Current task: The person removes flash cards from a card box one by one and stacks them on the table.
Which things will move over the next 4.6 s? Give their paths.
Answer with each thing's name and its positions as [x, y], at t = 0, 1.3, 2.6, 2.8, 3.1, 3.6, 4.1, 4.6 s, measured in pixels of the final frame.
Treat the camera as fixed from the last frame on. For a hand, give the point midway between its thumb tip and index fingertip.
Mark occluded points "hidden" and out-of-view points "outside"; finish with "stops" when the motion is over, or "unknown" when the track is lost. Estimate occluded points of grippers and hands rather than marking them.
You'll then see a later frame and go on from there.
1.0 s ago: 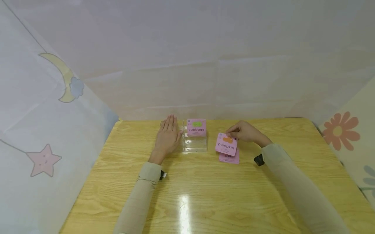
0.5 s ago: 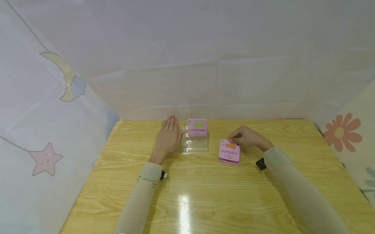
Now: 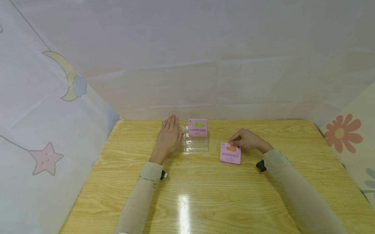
right hand: [234, 144] [234, 145] [229, 136] [226, 135] [223, 129] [217, 126] [212, 126] [206, 125]

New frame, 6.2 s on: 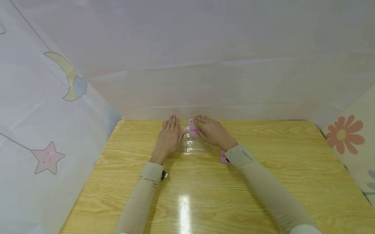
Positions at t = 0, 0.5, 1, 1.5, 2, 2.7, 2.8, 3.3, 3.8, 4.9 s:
right hand: [199, 126] [198, 124] [198, 124] [198, 123] [198, 123] [198, 123] [198, 123] [198, 123] [197, 123] [198, 117]

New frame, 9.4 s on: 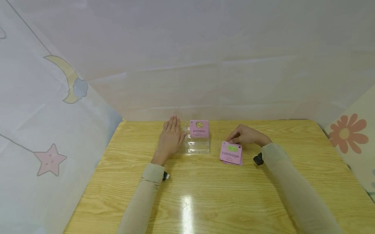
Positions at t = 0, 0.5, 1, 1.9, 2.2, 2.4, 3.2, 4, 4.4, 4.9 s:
right hand: [232, 142] [233, 145] [233, 145] [230, 145] [230, 145] [231, 145] [228, 136] [221, 131] [218, 127] [215, 125]

